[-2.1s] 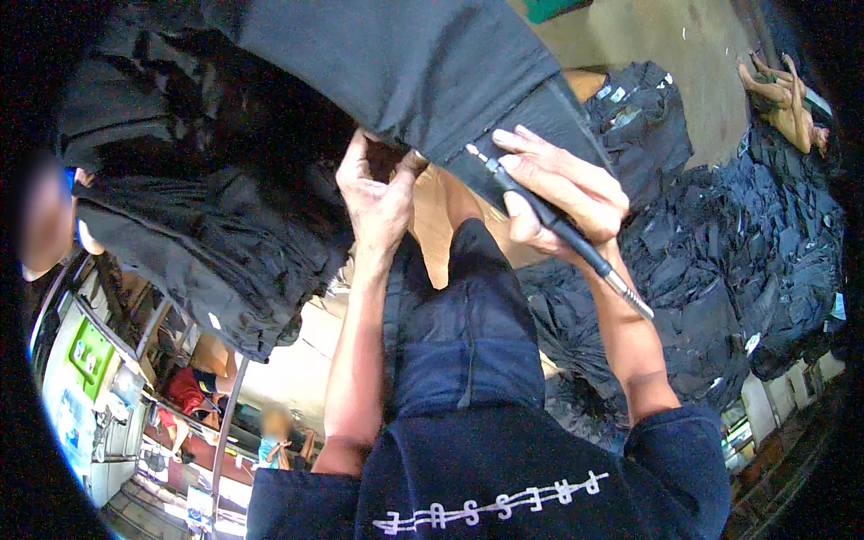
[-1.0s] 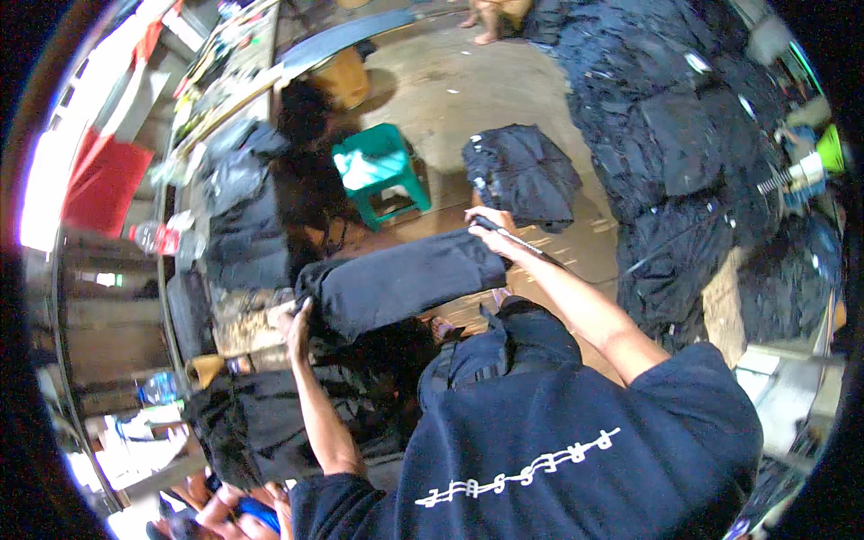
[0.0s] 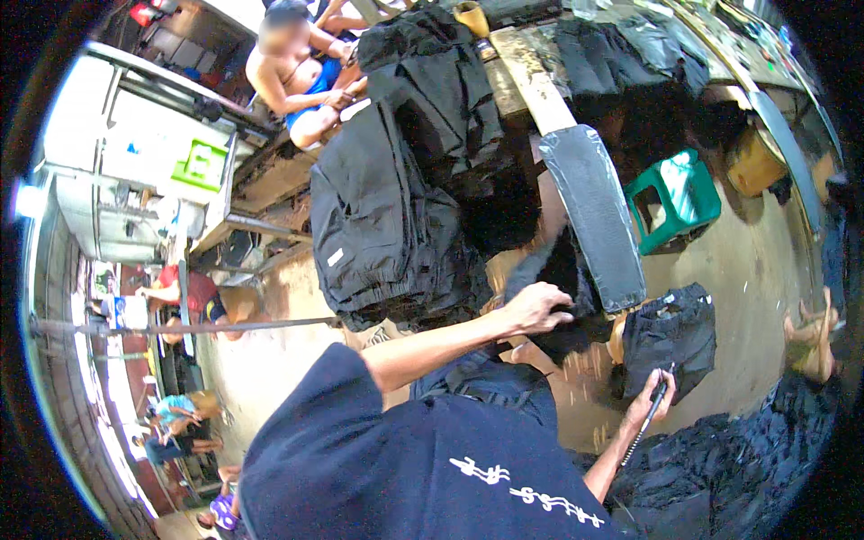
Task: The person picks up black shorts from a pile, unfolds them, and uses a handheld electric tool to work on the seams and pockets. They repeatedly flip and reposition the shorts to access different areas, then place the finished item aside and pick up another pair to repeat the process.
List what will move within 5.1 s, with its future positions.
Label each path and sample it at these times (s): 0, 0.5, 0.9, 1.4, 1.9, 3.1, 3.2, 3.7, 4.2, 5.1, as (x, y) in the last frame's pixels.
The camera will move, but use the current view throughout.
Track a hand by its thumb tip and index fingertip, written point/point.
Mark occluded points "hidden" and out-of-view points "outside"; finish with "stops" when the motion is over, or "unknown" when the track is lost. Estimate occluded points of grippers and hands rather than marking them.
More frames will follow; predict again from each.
handheld rotary tool with flexible cable: (651, 409) (661, 344) (580, 367) (589, 420) (657, 330) (556, 184) (553, 173) (617, 248) (632, 267) (587, 189)
black shorts with white logo: (553, 290) (378, 239) (396, 164) stops
black shorts with white logo: (671, 337) (671, 337) (671, 337) (671, 337) (676, 348) (602, 232) (602, 219) (592, 214) (588, 220) (597, 196)
left hand: (567, 323)/(565, 308) (282, 244)/(275, 233) (310, 140)/(284, 127) (495, 327)/(508, 313) (510, 296)/(515, 286) (604, 162)/(623, 166) (595, 135)/(612, 134) (568, 153)/(570, 126) (567, 180)/(580, 158) (568, 168)/(575, 140)
right hand: (658, 374)/(665, 373) (651, 298)/(658, 295) (572, 324)/(578, 320) (605, 390)/(607, 392) (663, 313)/(678, 323) (551, 171)/(574, 166) (550, 156)/(572, 153) (600, 226)/(627, 220) (629, 237)/(634, 237) (579, 177)/(585, 166)

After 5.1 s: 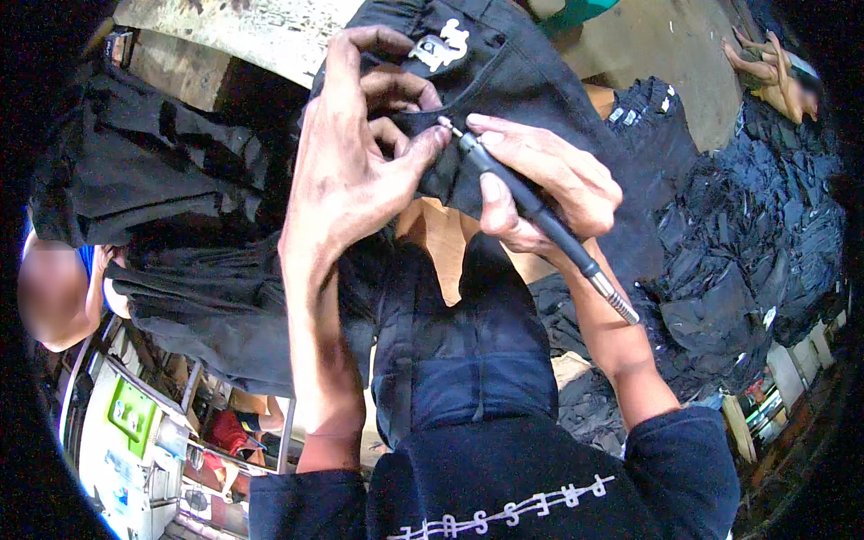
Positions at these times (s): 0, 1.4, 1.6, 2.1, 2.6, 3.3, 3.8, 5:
handheld rotary tool with flexible cable: (537, 216) (546, 206) (548, 204) (553, 202) (559, 198) (565, 193) (569, 186) (572, 197)
black shorts with white logo: (506, 101) (531, 103) (534, 99) (534, 98) (531, 96) (528, 96) (530, 93) (543, 110)
left hand: (434, 133)/(400, 45) (442, 131)/(392, 44) (442, 130)/(389, 44) (443, 132)/(392, 44) (442, 133)/(388, 43) (443, 138)/(388, 57) (437, 137)/(393, 65) (438, 150)/(402, 66)
right hand: (485, 163)/(489, 132) (499, 155)/(507, 131) (503, 153)/(508, 125) (510, 153)/(515, 121) (517, 149)/(524, 115) (521, 139)/(529, 116) (522, 133)/(534, 110) (526, 137)/(535, 111)

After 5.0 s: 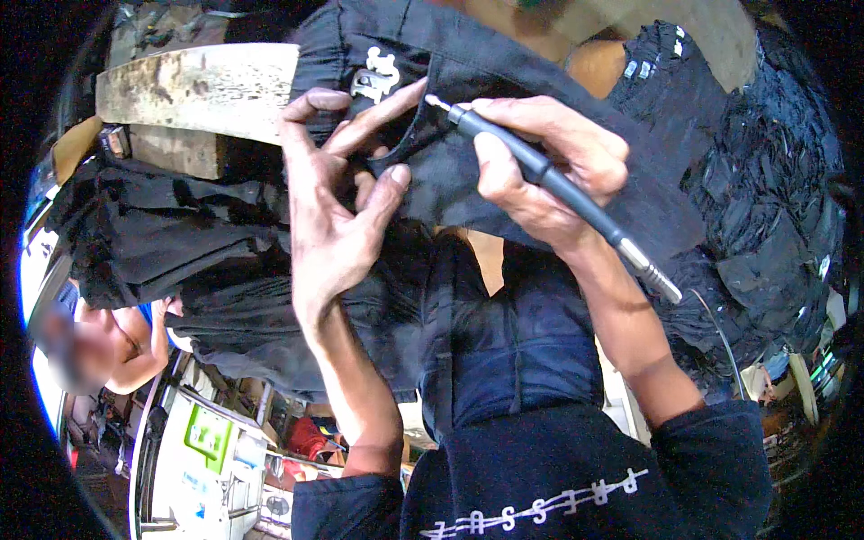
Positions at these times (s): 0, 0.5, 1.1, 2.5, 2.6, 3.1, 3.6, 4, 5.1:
handheld rotary tool with flexible cable: (549, 185) (654, 213) (597, 172) (554, 154) (557, 150) (560, 146) (687, 204) (559, 97) (631, 248)
black shorts with white logo: (459, 115) (516, 144) (444, 128) (422, 131) (421, 129) (437, 129) (455, 129) (377, 117) (449, 149)
left hand: (404, 166)/(341, 101) (427, 122)/(331, 88) (387, 55)/outside (382, 31)/outside (387, 31)/outside unknown
right hand: (485, 131)/(484, 103) (614, 158)/(654, 139) (522, 75)/(509, 42) (488, 112)/(476, 80) (492, 110)/(482, 78) (495, 99)/(486, 68) (626, 139)/(639, 107) (466, 82)/(493, 22) (590, 206)/(588, 188)

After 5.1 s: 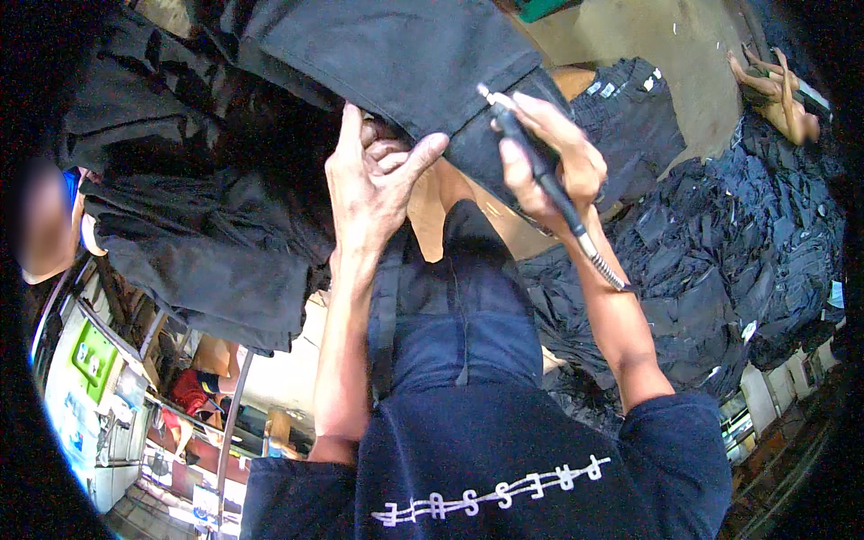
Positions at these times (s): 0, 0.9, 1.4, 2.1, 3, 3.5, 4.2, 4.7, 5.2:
handheld rotary tool with flexible cable: (547, 182) (526, 204) (533, 196) (541, 196) (533, 197) (545, 191) (543, 192) (551, 185) (560, 176)
black shorts with white logo: (391, 57) (401, 75) (402, 79) (405, 78) (407, 78) (404, 75) (396, 69) stops
left hand: (443, 142)/(383, 89) (436, 143)/(383, 88) (439, 147)/(381, 86) (436, 147)/(390, 105) (426, 152)/(401, 138) (422, 152)/(405, 145) stops
right hand: (510, 130)/(512, 108) (489, 166)/(482, 146) (502, 155)/(497, 136) (507, 152)/(504, 129) (504, 160)/(496, 139) (512, 151)/(512, 125) (511, 156)/(509, 132) (520, 146)/(519, 119) (526, 135)/(536, 109)

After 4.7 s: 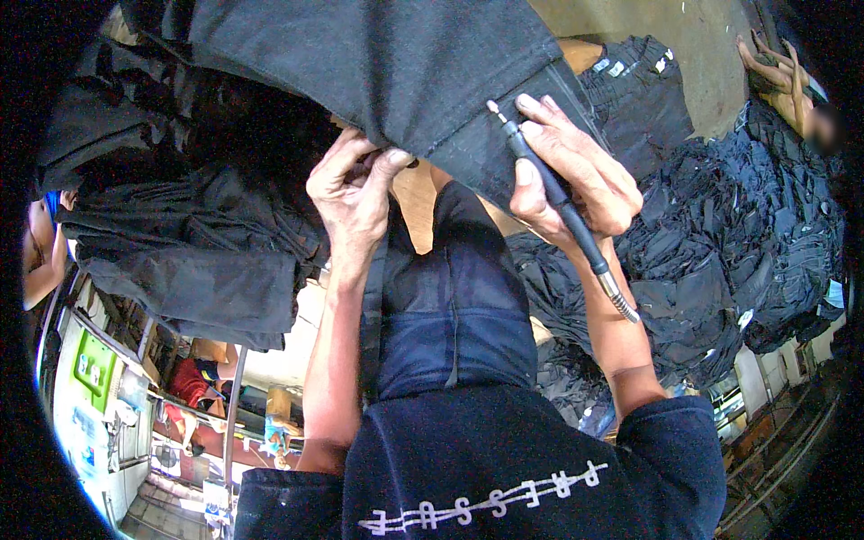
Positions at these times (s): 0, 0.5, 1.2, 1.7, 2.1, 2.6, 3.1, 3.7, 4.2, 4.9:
handheld rotary tool with flexible cable: (563, 207) (575, 196) (580, 190) (561, 202) (545, 215) (560, 203) (659, 195) (630, 202) (621, 258) (656, 205)
black shorts with white logo: (378, 57) (378, 53) (379, 55) (378, 59) (379, 60) (381, 59) outside outside (456, 65) (506, 32)
left hand: (404, 151)/(394, 142) (406, 150)/(395, 141) (404, 151)/(395, 142) (404, 151)/(394, 145) (407, 151)/(397, 141) (407, 150)/(397, 138) (365, 168)/(343, 134) outside (225, 33)/(199, 6) unknown
right hand: (527, 154)/(529, 123) (536, 142)/(550, 109) (548, 131)/(560, 102) (531, 152)/(531, 121) (506, 173)/(498, 145) (528, 152)/(527, 123) (689, 127)/(662, 88) (605, 132)/(629, 121) (616, 212)/(633, 205) (631, 148)/(658, 131)

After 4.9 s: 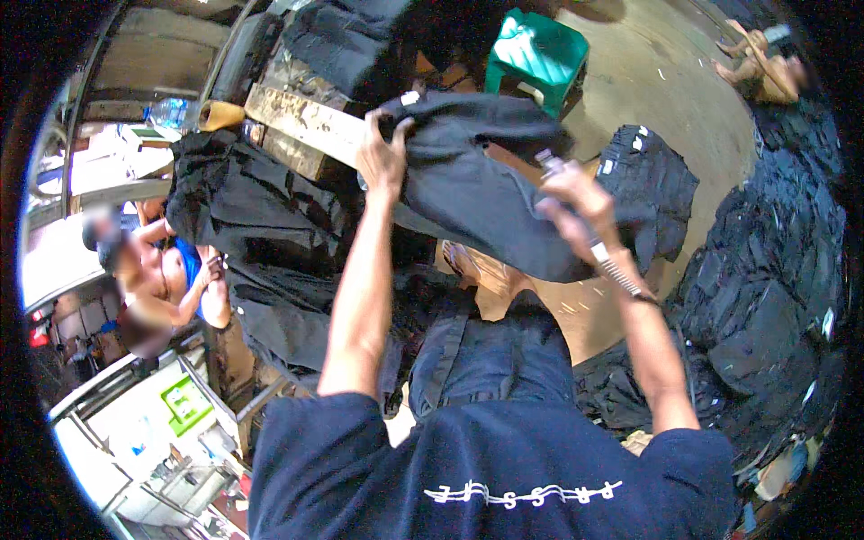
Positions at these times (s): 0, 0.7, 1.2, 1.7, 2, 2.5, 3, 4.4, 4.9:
handheld rotary tool with flexible cable: (585, 223) (526, 212) (424, 208) (419, 211) (418, 209) (420, 208) (421, 205) (422, 196) (424, 193)
black shorts with white logo: (473, 175) (428, 184) (405, 169) (404, 169) (407, 170) (409, 170) (410, 168) (413, 166) (413, 161)
left hand: (414, 124)/(392, 117) (405, 197)/(383, 185) (393, 201)/(361, 180) (394, 203)/(362, 178) (394, 203)/(361, 179) (396, 203)/(361, 180) (393, 202)/(360, 182) stops
right hand: (554, 200)/(558, 184) (502, 185)/(506, 167) (406, 198)/(398, 185) (404, 203)/(396, 193) (404, 202)/(395, 191) (405, 200)/(398, 189) (406, 197)/(400, 185) (410, 188)/(403, 175) (412, 183)/(405, 172)

